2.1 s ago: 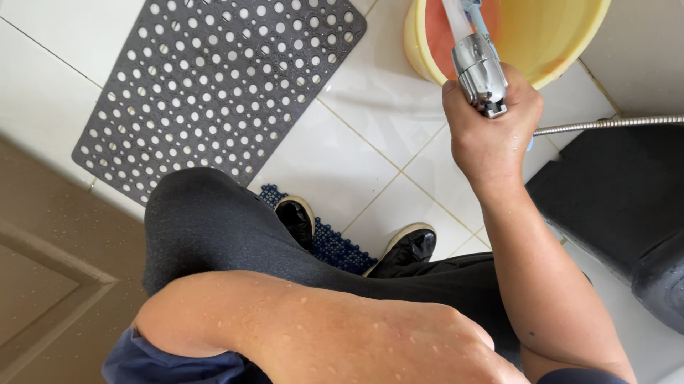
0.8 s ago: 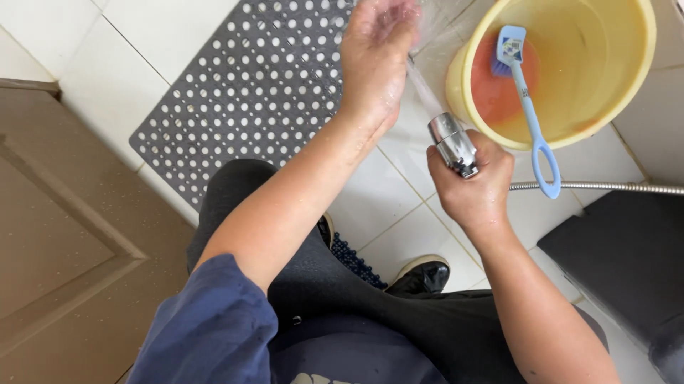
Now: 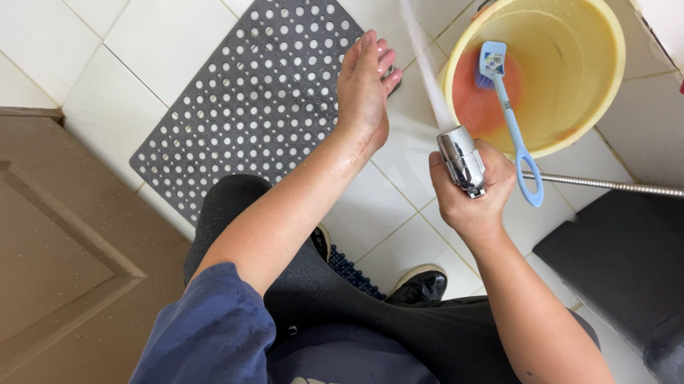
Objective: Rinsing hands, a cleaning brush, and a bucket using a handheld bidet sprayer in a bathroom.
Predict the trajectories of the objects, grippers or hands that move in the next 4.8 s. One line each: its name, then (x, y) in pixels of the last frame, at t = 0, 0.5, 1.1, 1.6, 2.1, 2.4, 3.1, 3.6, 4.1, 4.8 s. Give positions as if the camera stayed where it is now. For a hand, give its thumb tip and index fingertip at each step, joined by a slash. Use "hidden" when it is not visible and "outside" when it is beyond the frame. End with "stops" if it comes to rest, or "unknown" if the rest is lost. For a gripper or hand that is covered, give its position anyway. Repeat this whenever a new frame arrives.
chrome handheld bidet sprayer: (462, 161) (438, 192) (437, 214) (440, 200) (441, 196) (438, 200) (449, 182) (454, 177) (481, 165) (463, 186)
left hand: (368, 40)/(374, 35) (365, 47)/(373, 37) (366, 42)/(375, 36) (351, 52)/(364, 43) (366, 64)/(377, 49) (365, 72)/(381, 63) (361, 96)/(376, 83) (363, 94)/(382, 85) (370, 87)/(391, 82) (378, 84)/(402, 81)
right hand: (436, 157)/(455, 170) (416, 174)/(438, 184) (414, 193)/(442, 193) (402, 181)/(428, 183) (405, 179)/(427, 182) (395, 186)/(418, 180) (403, 180)/(420, 170) (404, 175)/(421, 166) (437, 155)/(443, 157) (415, 172)/(437, 166)

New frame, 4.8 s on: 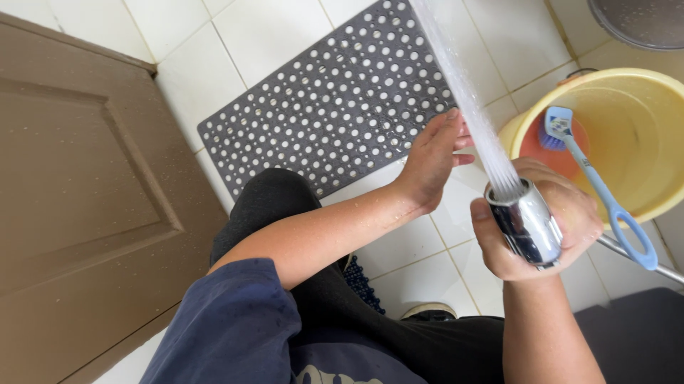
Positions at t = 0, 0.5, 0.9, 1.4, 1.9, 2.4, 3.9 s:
chrome handheld bidet sprayer: (525, 223) (540, 225) (500, 193) (489, 187) (432, 186) (433, 194) (481, 224)
left hand: (454, 114)/(475, 117) (447, 124)/(459, 118) (440, 132)/(455, 128) (444, 131)/(458, 126) (458, 162)/(466, 150) (452, 148)/(469, 145) (507, 162)/(522, 168)
right hand: (480, 198)/(503, 199) (482, 207)/(504, 209) (460, 192)/(476, 190) (456, 193)/(468, 189) (425, 191)/(426, 178) (424, 195)/(430, 189) (472, 227)/(483, 228)

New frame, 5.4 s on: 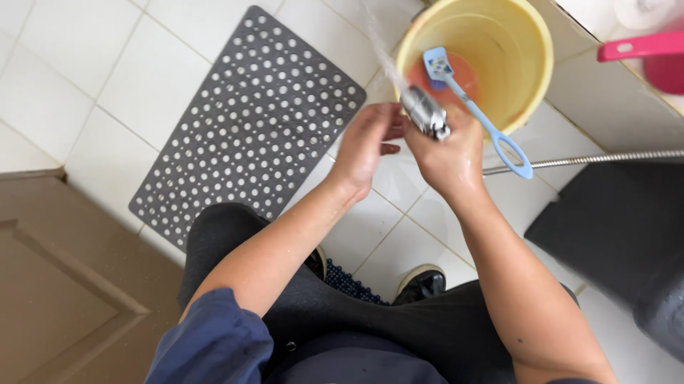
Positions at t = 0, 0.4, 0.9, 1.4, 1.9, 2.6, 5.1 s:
chrome handheld bidet sprayer: (425, 113) (429, 130) (436, 120) (432, 116) (418, 128) (417, 128) (421, 142)
left hand: (386, 111)/(401, 113) (412, 139)/(409, 125) (417, 148)/(399, 135) (409, 154)/(390, 138) (401, 215)/(392, 191) (405, 216)/(394, 195) (431, 130)/(445, 132)
right hand: (410, 125)/(419, 127) (414, 138)/(422, 135) (425, 130)/(437, 133) (417, 129)/(431, 136) (415, 148)/(424, 144) (399, 143)/(416, 147) (415, 157)/(427, 139)

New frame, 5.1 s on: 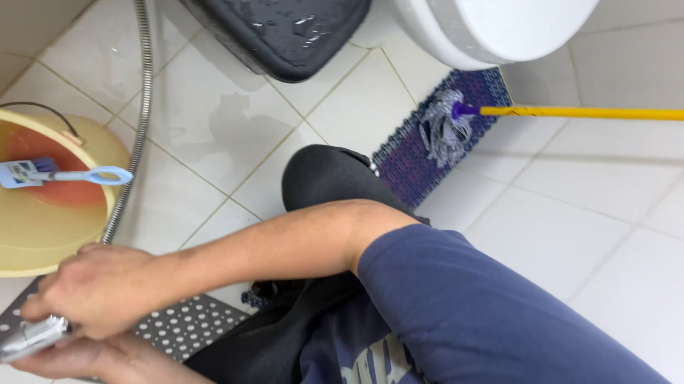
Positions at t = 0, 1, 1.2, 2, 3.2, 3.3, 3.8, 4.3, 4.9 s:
chrome handheld bidet sprayer: (34, 337) outside (663, 317) outside outside outside outside outside outside
left hand: (20, 314)/(32, 278) outside outside outside outside outside outside outside outside
right hand: (59, 340)/(33, 322) outside (657, 298)/(645, 307) outside outside outside outside outside outside

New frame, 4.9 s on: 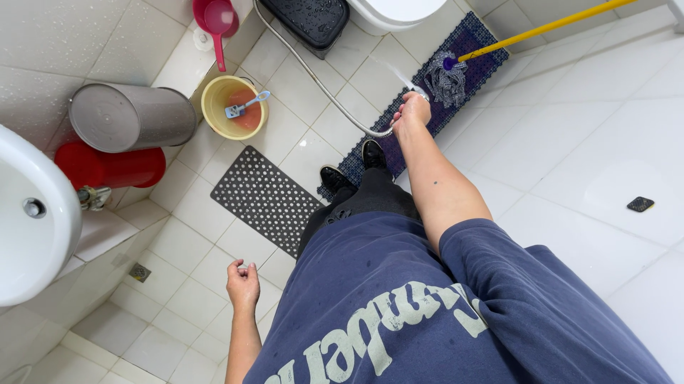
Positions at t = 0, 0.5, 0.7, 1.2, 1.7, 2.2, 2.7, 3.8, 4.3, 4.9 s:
chrome handheld bidet sprayer: (419, 93) (428, 102) (431, 103) (387, 85) (365, 72) (371, 48) (382, 42) (408, 73) (408, 85) (395, 51)
left hand: (253, 265)/(241, 261) (257, 268)/(247, 265) (255, 267)/(244, 264) (259, 233)/(248, 227) (290, 188)/(276, 181) (347, 181)/(331, 181) (357, 204)/(343, 209) (432, 183)/(419, 195) stops
right hand: (405, 96)/(407, 99) (415, 101)/(414, 103) (414, 99)/(415, 102) (377, 94)/(380, 100) (369, 80)/(372, 79) (380, 52)/(380, 46) (389, 43)/(391, 41) (418, 69)/(413, 66) (416, 77)/(412, 73) (404, 47)/(401, 43)

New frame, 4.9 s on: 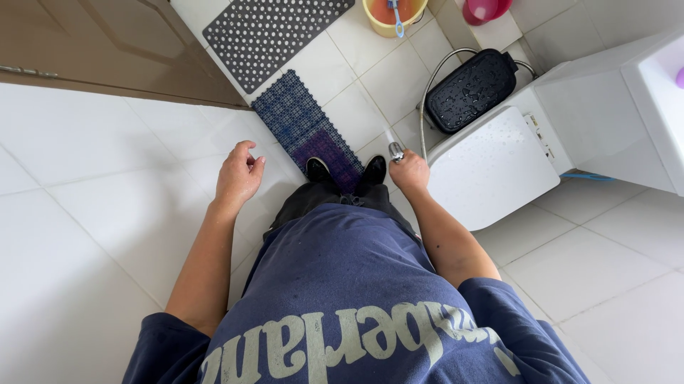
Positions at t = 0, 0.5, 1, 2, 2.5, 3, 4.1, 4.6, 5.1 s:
chrome handheld bidet sprayer: (397, 153) (367, 149) (369, 141) (345, 147) (374, 129) (390, 131) (435, 132) (410, 125) (371, 81)
left hand: (263, 158)/(252, 145) (265, 160)/(255, 146) (262, 161)/(250, 148) (259, 159)/(248, 146) (258, 159)/(248, 148) (260, 158)/(250, 146) (274, 147)/(264, 134) (271, 135)/(262, 124) (252, 85)/(245, 72)
right hand: (397, 160)/(401, 159) (370, 157)/(375, 156) (371, 150)/(375, 148) (348, 153)/(355, 152) (373, 139)/(379, 138) (389, 141)/(393, 140) (432, 140)/(436, 140) (410, 132)/(416, 132) (369, 91)/(375, 94)

